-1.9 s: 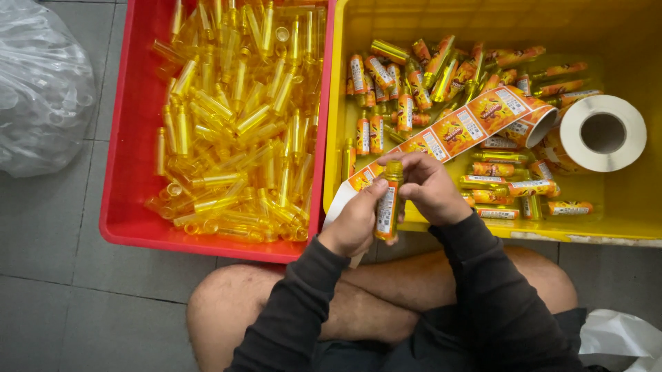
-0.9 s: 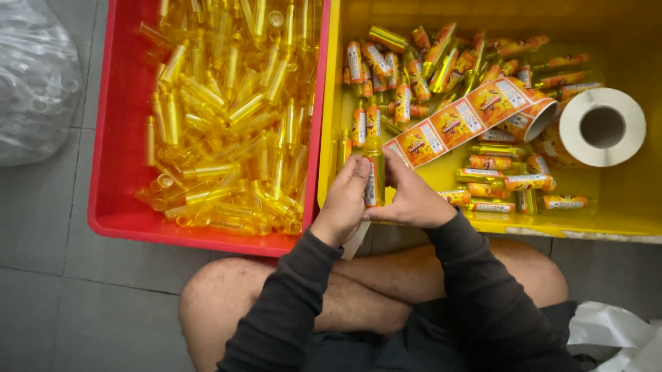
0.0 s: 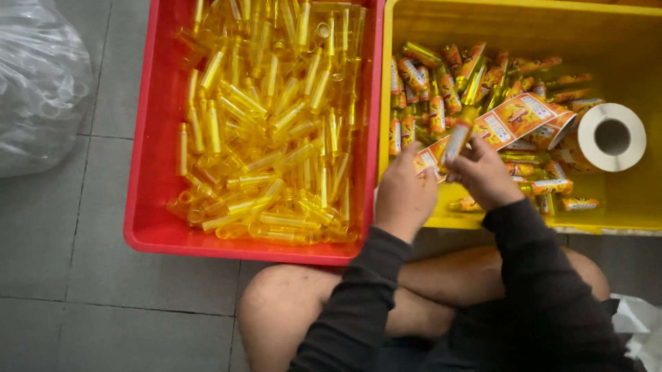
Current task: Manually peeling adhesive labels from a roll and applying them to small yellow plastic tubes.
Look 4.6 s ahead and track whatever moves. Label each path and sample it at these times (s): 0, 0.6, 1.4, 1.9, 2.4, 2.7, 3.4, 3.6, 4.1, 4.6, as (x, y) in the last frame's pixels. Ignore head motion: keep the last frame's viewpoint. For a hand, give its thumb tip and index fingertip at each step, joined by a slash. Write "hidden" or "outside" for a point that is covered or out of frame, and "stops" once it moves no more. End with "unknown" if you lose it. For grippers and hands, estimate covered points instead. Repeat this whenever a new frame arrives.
yellow tube with orange label: (457, 139) (426, 96) stops
strip of orange labels on a roll: (488, 131) (455, 150) (491, 134) (505, 134) (474, 134) (470, 132) (461, 140) (472, 157) (451, 143) (450, 151)
orange adhesive label: hidden hidden (457, 159) (491, 150) (473, 156) (481, 164) (471, 177) (478, 184) (458, 182) (460, 191)
orange adhesive label: hidden hidden (464, 147) (508, 134) (480, 133) (469, 130) (471, 135) (489, 154) (451, 152) (455, 158)
left hand: (429, 173)/(417, 146) (418, 202)/(415, 180) (476, 200)/(492, 190) (464, 205)/(461, 181) (464, 194)/(430, 153) (470, 218)/(444, 171) (456, 203)/(453, 194) (453, 206)/(443, 204) (455, 200)/(459, 198) (458, 200)/(461, 205)
right hand: (450, 162)/(457, 134) (449, 178)/(462, 165) (447, 161)/(438, 148) (475, 168)/(463, 147) (466, 167)/(469, 156) (473, 159)/(478, 145) (467, 167)/(472, 146) (537, 170)/(528, 134) (461, 203)/(454, 184) (469, 197)/(449, 198)

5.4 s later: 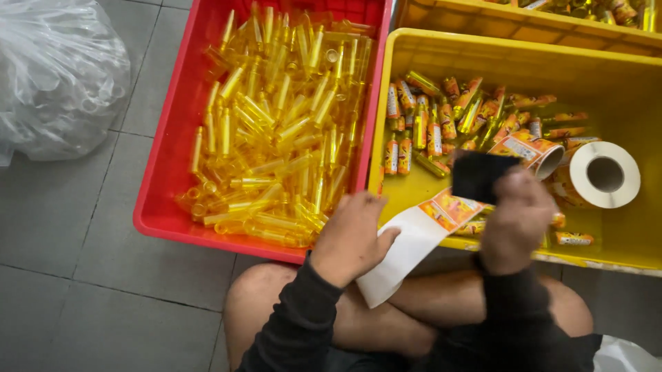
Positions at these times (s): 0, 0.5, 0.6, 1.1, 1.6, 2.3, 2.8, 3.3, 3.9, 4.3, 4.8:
strip of orange labels on a roll: (453, 207) (494, 172) stops
orange adhesive label: (483, 177) (304, 188) (291, 182) (320, 148) (456, 172) (486, 158) (485, 170) (459, 182) (446, 184) (439, 185) (439, 185)
left hand: (397, 231)/(386, 199) (289, 199)/(266, 155) (279, 195)/(257, 153) (292, 194)/(279, 186) (281, 195)/(266, 193) (417, 187)/(402, 165) (427, 189)/(400, 160) (412, 173)/(404, 149) (415, 181)/(404, 152) (414, 173)/(407, 147) (415, 179)/(406, 151)
right hand: (515, 180)/(496, 184) (317, 194)/(325, 158) (312, 183)/(313, 177) (336, 149)/(340, 153) (463, 183)/(469, 179) (475, 171)/(484, 157) (479, 174)/(484, 165) (466, 186)/(457, 173) (449, 189)/(447, 174) (440, 189)/(439, 176) (437, 189)/(438, 177)

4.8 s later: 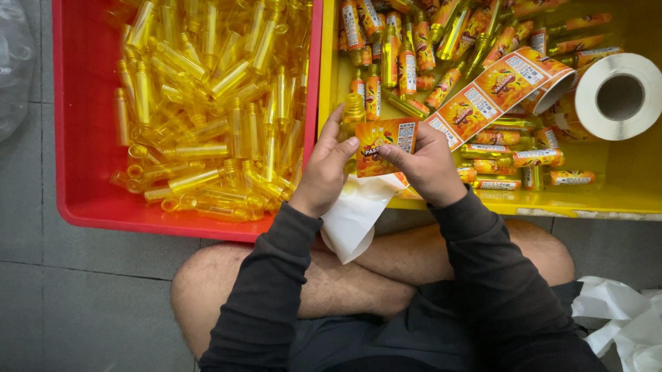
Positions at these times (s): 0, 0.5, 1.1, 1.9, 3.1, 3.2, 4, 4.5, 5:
orange adhesive label: (385, 147) (383, 147) (382, 148) (381, 148) (381, 149) (379, 151) (373, 157) (379, 146) (372, 147)
yellow plastic tube: (353, 131) (356, 133) (358, 135) (361, 138) (362, 141) (356, 142) (353, 146) (360, 137) (357, 138)
left hand: (352, 143)/(345, 104) (364, 150)/(351, 104) (366, 151)/(354, 105) (369, 158)/(355, 108) (371, 160)/(353, 114) (353, 138)/(356, 114) (355, 137)/(363, 122) (373, 178)/(345, 114) (369, 149)/(345, 110)
right hand: (383, 152)/(386, 135) (381, 152)/(384, 137) (379, 154)/(382, 139) (377, 154)/(380, 139) (399, 127)/(400, 142) (395, 132)/(396, 145) (389, 142)/(392, 155) (402, 129)/(399, 141) (392, 136)/(391, 145)

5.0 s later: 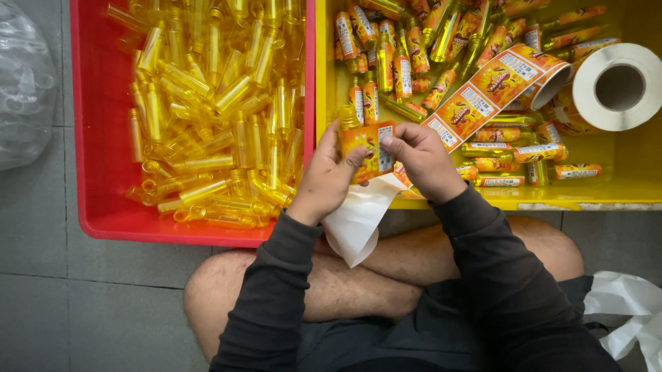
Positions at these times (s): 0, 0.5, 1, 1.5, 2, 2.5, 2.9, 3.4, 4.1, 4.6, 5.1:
orange adhesive label: (368, 151) (361, 158) (364, 146) (368, 154) (364, 160) (362, 152) (361, 154) (362, 151) (358, 155) (346, 163) (347, 149)
yellow plastic tube: (353, 143) (345, 147) (349, 141) (356, 145) (349, 149) (354, 145) (356, 149) (356, 143) (354, 145) (339, 150) (342, 143)
left hand: (364, 153)/(340, 117) (346, 143)/(345, 124) (365, 166)/(343, 120) (370, 167)/(350, 120) (358, 144)/(357, 131) (370, 177)/(358, 131) (377, 162)/(367, 139) (365, 173)/(354, 124) (362, 152)/(356, 127) (340, 137)/(344, 127) (368, 172)/(323, 114)
right hand: (387, 139)/(387, 148) (376, 151)/(379, 160) (386, 139)/(384, 149) (385, 141)/(386, 154) (374, 154)/(379, 166) (378, 147)/(384, 164) (371, 165)/(369, 161) (374, 156)/(371, 150) (369, 166)/(370, 145) (363, 181)/(362, 153) (384, 142)/(392, 128)

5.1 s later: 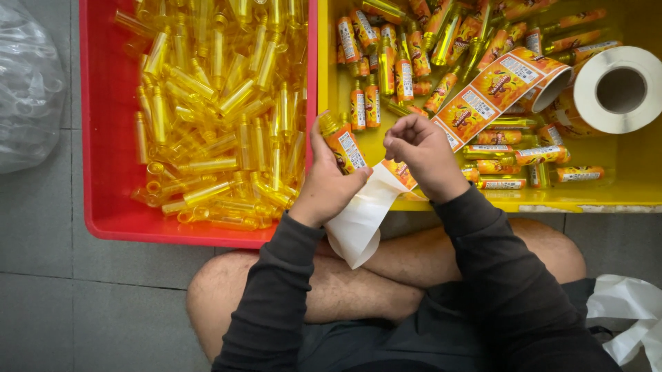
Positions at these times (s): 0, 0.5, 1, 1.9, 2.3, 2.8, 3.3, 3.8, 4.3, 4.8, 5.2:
strip of orange labels on a roll: (467, 114) (467, 114) (467, 114) (467, 114) (487, 131) (440, 108) (426, 120) (435, 116) (436, 142) (468, 115) (468, 115)
orange adhesive label: (346, 151) (331, 169) (342, 150) (345, 96) stops
yellow plastic tube: (342, 145) (325, 156) (338, 144) (345, 95) stops
orange adhesive label: (399, 172) (399, 172) (399, 172) (399, 172) (401, 152) (402, 124) (403, 154) (402, 141) (498, 105) (233, 168) (235, 167)
left hand: (368, 174)/(324, 116) (327, 130)/(334, 127) (361, 176)/(316, 112) (389, 180)/(361, 128) (383, 205)/(383, 167) (360, 181)/(340, 147) (377, 182)/(375, 149) (388, 191)/(392, 161) (362, 228)/(370, 185) (237, 192)/(198, 147) (211, 210)/(197, 172)
right hand: (385, 144)/(392, 130) (385, 143)/(394, 132) (395, 136)/(404, 127) (441, 108)/(449, 102) (406, 171)/(398, 138) (397, 154)/(402, 152) (396, 191)/(402, 149) (402, 172)/(393, 173) (532, 98)/(522, 93) (261, 213)/(264, 147) (240, 168)/(247, 172)

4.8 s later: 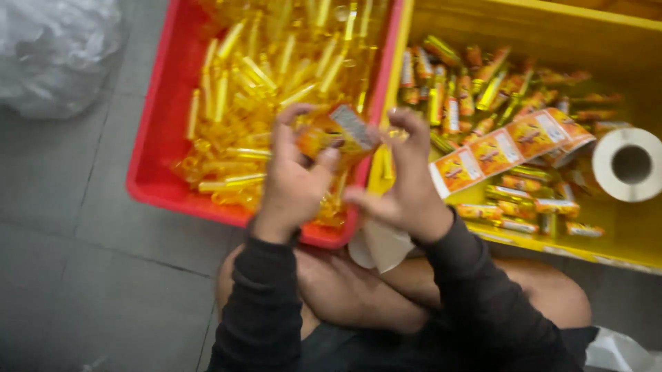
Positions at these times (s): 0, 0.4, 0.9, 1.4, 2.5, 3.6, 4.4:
orange adhesive label: (337, 137) (309, 143) (438, 149) (489, 144) (440, 157) (438, 156) (443, 160)
yellow plastic tube: hidden hidden hidden (414, 143) (419, 139) (423, 144) (429, 149)
left hand: (333, 161)/(316, 110) (278, 178)/(269, 140) (308, 189)/(311, 177) (398, 124)/(415, 120) (426, 150)/(419, 125) (437, 154)/(431, 124) (451, 183)/(436, 128)
right hand: (347, 186)/(371, 125) (316, 145)/(320, 150) (449, 152)/(443, 147) (496, 145)/(493, 137) (439, 164)/(443, 154) (438, 162)/(440, 155) (471, 152)/(452, 169)

